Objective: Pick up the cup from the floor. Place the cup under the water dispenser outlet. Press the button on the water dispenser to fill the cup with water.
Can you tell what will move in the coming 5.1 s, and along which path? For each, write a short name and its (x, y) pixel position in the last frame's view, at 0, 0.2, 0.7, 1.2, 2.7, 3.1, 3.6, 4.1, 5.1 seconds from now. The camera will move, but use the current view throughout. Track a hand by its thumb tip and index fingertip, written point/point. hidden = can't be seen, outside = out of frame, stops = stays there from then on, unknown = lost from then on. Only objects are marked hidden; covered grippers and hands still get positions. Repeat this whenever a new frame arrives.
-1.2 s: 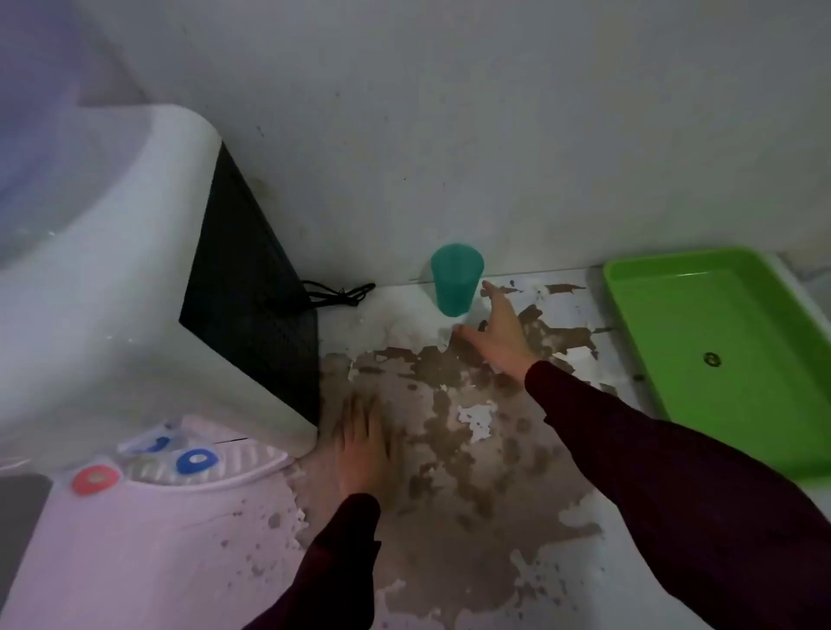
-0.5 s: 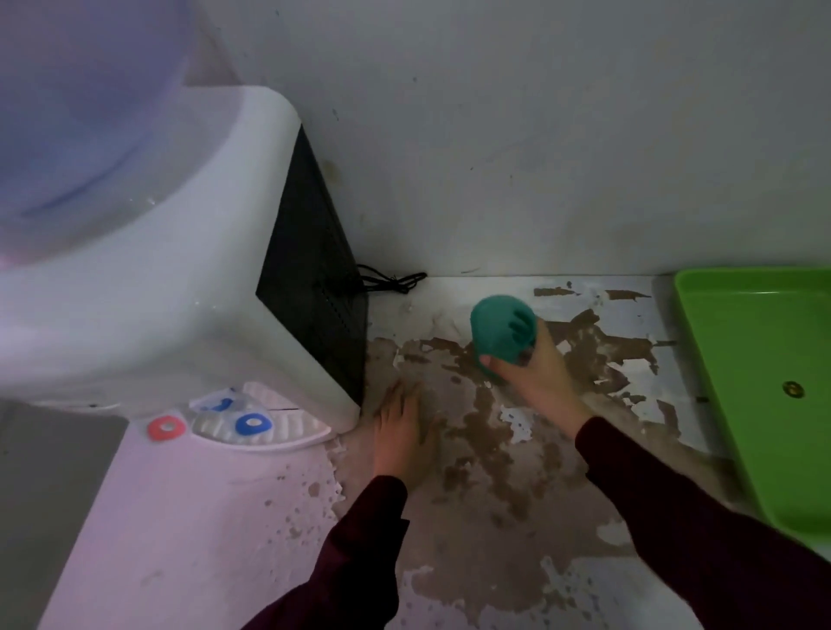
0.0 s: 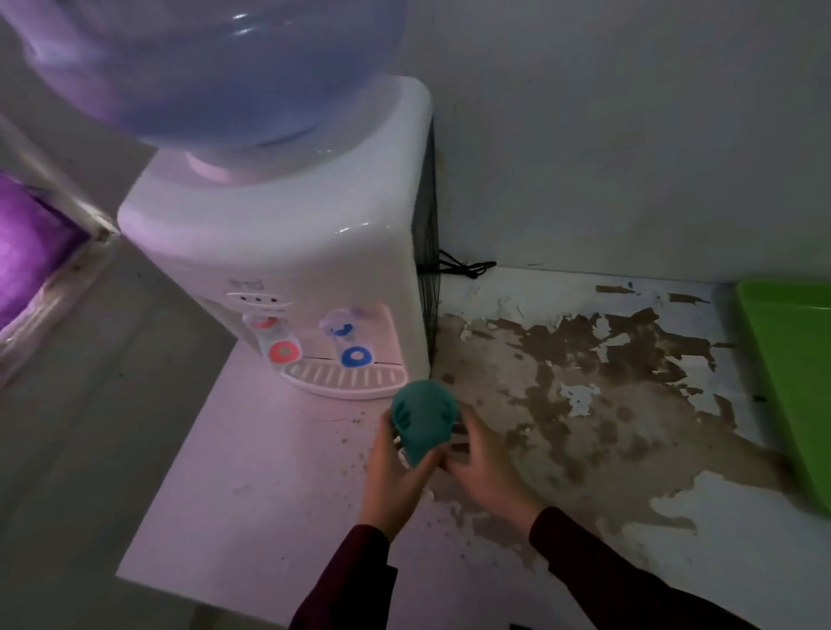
teal plastic cup: (423, 420) (374, 414) (357, 372) (360, 367) (366, 366) (367, 363) (351, 375) stops
left hand: (449, 446)/(413, 402) (394, 435)/(366, 398) (371, 387)/(349, 351) (373, 389)/(353, 346) (373, 389)/(353, 344) (374, 388)/(352, 343) (343, 401)/(319, 341) (321, 383)/(327, 363) (312, 351)/(316, 361)
right hand: (423, 444)/(436, 401) (374, 434)/(383, 397) (354, 387)/(363, 349) (375, 385)/(385, 346) (376, 229)/(393, 197) (358, 234)/(364, 189) stops

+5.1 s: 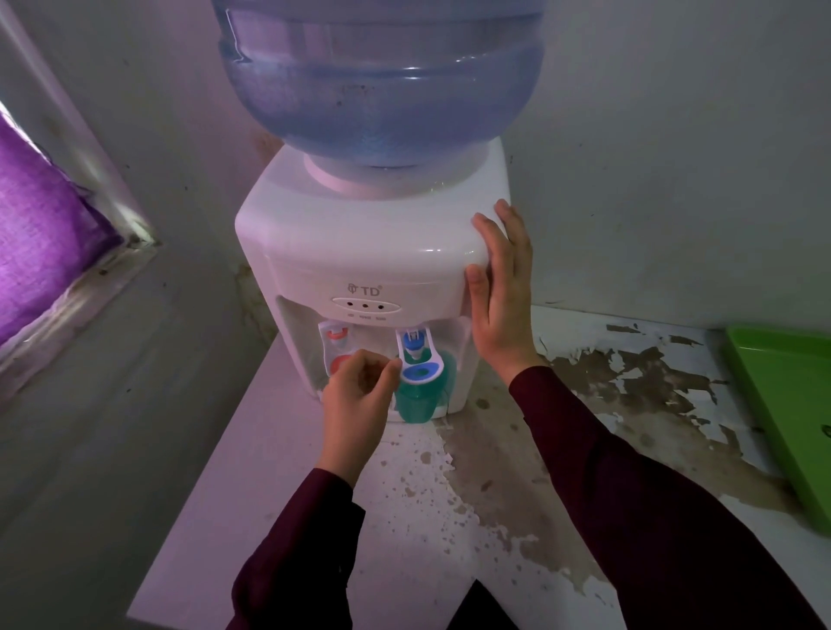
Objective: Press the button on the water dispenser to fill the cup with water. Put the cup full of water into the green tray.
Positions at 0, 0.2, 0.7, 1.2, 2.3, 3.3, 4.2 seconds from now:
teal plastic cup: (422, 388) (422, 388) (422, 388) (422, 388) (422, 388) (445, 438) outside
left hand: (396, 361)/(395, 372) (393, 362)/(398, 374) (400, 359)/(408, 376) (401, 361)/(412, 374) (404, 365)/(399, 364) (468, 459)/(433, 414) outside
right hand: (474, 253)/(476, 219) (474, 253)/(476, 219) (475, 251)/(476, 219) (475, 252)/(478, 219) (473, 254)/(477, 220) (427, 472)/(459, 420) outside

